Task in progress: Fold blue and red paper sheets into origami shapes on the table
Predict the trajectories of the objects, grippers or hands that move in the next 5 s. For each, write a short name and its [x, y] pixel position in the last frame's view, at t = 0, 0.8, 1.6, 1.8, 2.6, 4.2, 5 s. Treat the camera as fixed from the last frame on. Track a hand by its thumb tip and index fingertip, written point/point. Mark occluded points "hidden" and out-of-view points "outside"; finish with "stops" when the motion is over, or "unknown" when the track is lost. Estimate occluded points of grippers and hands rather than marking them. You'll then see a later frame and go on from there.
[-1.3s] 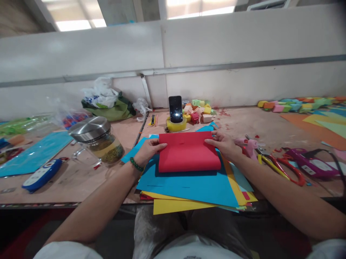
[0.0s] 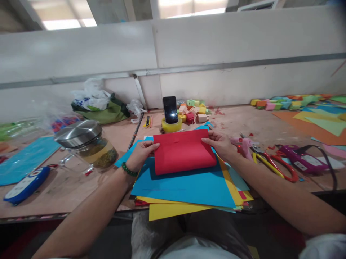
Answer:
red paper sheet: [184, 152] [184, 152] [185, 152] [185, 152] [185, 161] [186, 164] [188, 165]
left hand: [163, 144]/[161, 146] [163, 146]/[157, 149] [163, 147]/[158, 149] [163, 147]/[157, 150] [165, 154]/[158, 157] [191, 170]/[179, 159] [190, 171]/[179, 159]
right hand: [201, 140]/[202, 135] [202, 139]/[202, 135] [204, 139]/[204, 134] [203, 139]/[204, 134] [199, 150]/[200, 141] [205, 176]/[193, 176] [205, 188]/[193, 183]

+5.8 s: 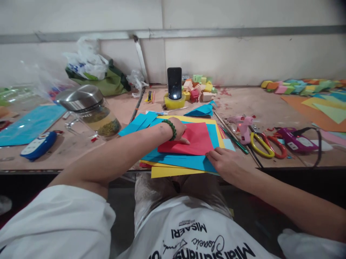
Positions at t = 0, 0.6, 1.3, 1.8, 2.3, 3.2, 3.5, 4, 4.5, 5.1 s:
red paper sheet: [189, 140] [188, 143] [181, 137] [181, 139] [183, 138] [182, 139] [183, 139] [183, 137] [184, 134] [184, 140]
left hand: [191, 145]/[181, 134] [188, 144]/[180, 134] [188, 158]/[190, 154] [162, 164]/[167, 157] [161, 167]/[171, 157] [169, 131]/[163, 126] [170, 131]/[164, 128] [171, 129]/[167, 120] [170, 126]/[166, 121] [179, 141]/[177, 125]
right hand: [214, 162]/[211, 163] [193, 136]/[193, 138] [193, 136]/[192, 137] [193, 136]/[193, 137] [190, 155]/[180, 153] [195, 134]/[198, 123] [196, 130]/[200, 123] [200, 122]/[201, 113] [200, 120]/[201, 114] [198, 131]/[199, 121]

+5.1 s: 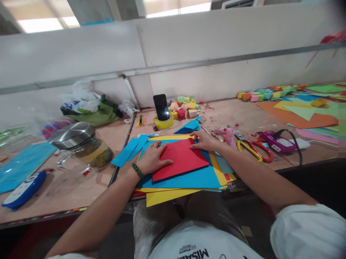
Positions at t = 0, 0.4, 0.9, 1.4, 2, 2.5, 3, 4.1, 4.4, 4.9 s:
red paper sheet: [178, 158] [179, 161] [180, 164] [183, 168] [179, 161] [180, 161] [181, 164] [178, 156] stops
left hand: [172, 160]/[169, 145] [166, 154]/[160, 155] [170, 158]/[164, 151] [173, 158]/[169, 151] [173, 152]/[168, 148] [174, 151]/[168, 148] [173, 154]/[182, 151] [201, 162]/[209, 160] [205, 165]/[208, 162] [199, 164]/[206, 164]
right hand: [190, 147]/[189, 137] [191, 150]/[191, 139] [190, 150]/[189, 137] [190, 150]/[188, 137] [189, 137]/[190, 132] [190, 139]/[190, 133] [192, 144]/[189, 137] [195, 146]/[191, 136] stops

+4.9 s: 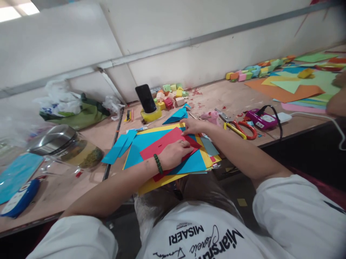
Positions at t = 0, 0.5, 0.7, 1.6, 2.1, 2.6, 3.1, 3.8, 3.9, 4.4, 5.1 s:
red paper sheet: [167, 146] [168, 148] [167, 149] [172, 152] [169, 151] [169, 149] [172, 150] [175, 148] [172, 146] [162, 130] [161, 130]
left hand: [187, 151]/[194, 149] [188, 155]/[196, 151] [189, 156]/[194, 152] [146, 204]/[157, 200] [168, 180]/[170, 173] [159, 172]/[164, 168] [154, 188]/[157, 176] [156, 147]/[147, 146] [155, 145]/[147, 144] [142, 128]/[143, 128] [137, 128]/[139, 126]
right hand: [182, 135]/[180, 122] [199, 143]/[192, 148] [206, 151]/[194, 153] [204, 152]/[195, 155] [205, 151]/[195, 154] [196, 154]/[186, 155] [198, 160]/[186, 164] [176, 138]/[176, 124] [174, 133]/[176, 119] [173, 120]/[175, 114] [176, 115]/[177, 116]

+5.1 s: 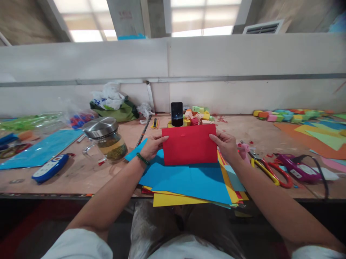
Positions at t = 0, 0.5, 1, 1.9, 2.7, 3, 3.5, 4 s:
red paper sheet: [190, 145] [188, 146] [186, 159] stops
left hand: [170, 137]/[170, 136] [170, 137]/[169, 136] [168, 151]/[166, 151] [195, 167]/[202, 165] [195, 175]/[203, 165] [196, 176]/[204, 166] [196, 177]/[204, 168] [174, 188]/[178, 179]
right hand: [209, 135]/[207, 137] [208, 136]/[205, 137] [199, 150]/[202, 153] [201, 152]/[201, 150] [203, 178]/[201, 177] [220, 183]/[219, 183] [217, 181]/[206, 179] [217, 179]/[208, 179]

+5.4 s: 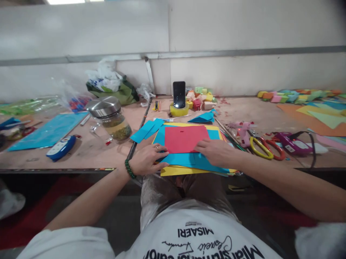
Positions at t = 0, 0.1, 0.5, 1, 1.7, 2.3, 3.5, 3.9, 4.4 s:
red paper sheet: [187, 139] [187, 139] [187, 138] [189, 139] [193, 146] [198, 150] [198, 154] [197, 155] hidden
green craft knife: [236, 145] [236, 145] [236, 145] [237, 140] [241, 149] [249, 156] [256, 164] [252, 164] [251, 165]
left hand: [168, 164]/[170, 155] [168, 164]/[170, 155] [165, 164]/[169, 154] [188, 139]/[186, 131] [194, 134]/[187, 135] [198, 135]/[195, 135] [206, 163]/[213, 148] [206, 164]/[213, 148] unknown
right hand: [205, 153]/[196, 153] [194, 153]/[184, 152] [213, 159]/[209, 159] [242, 145]/[241, 133] [245, 154]/[243, 154] [253, 154]/[254, 161] [260, 163]/[263, 170] [257, 163]/[259, 169] [251, 164]/[253, 171]

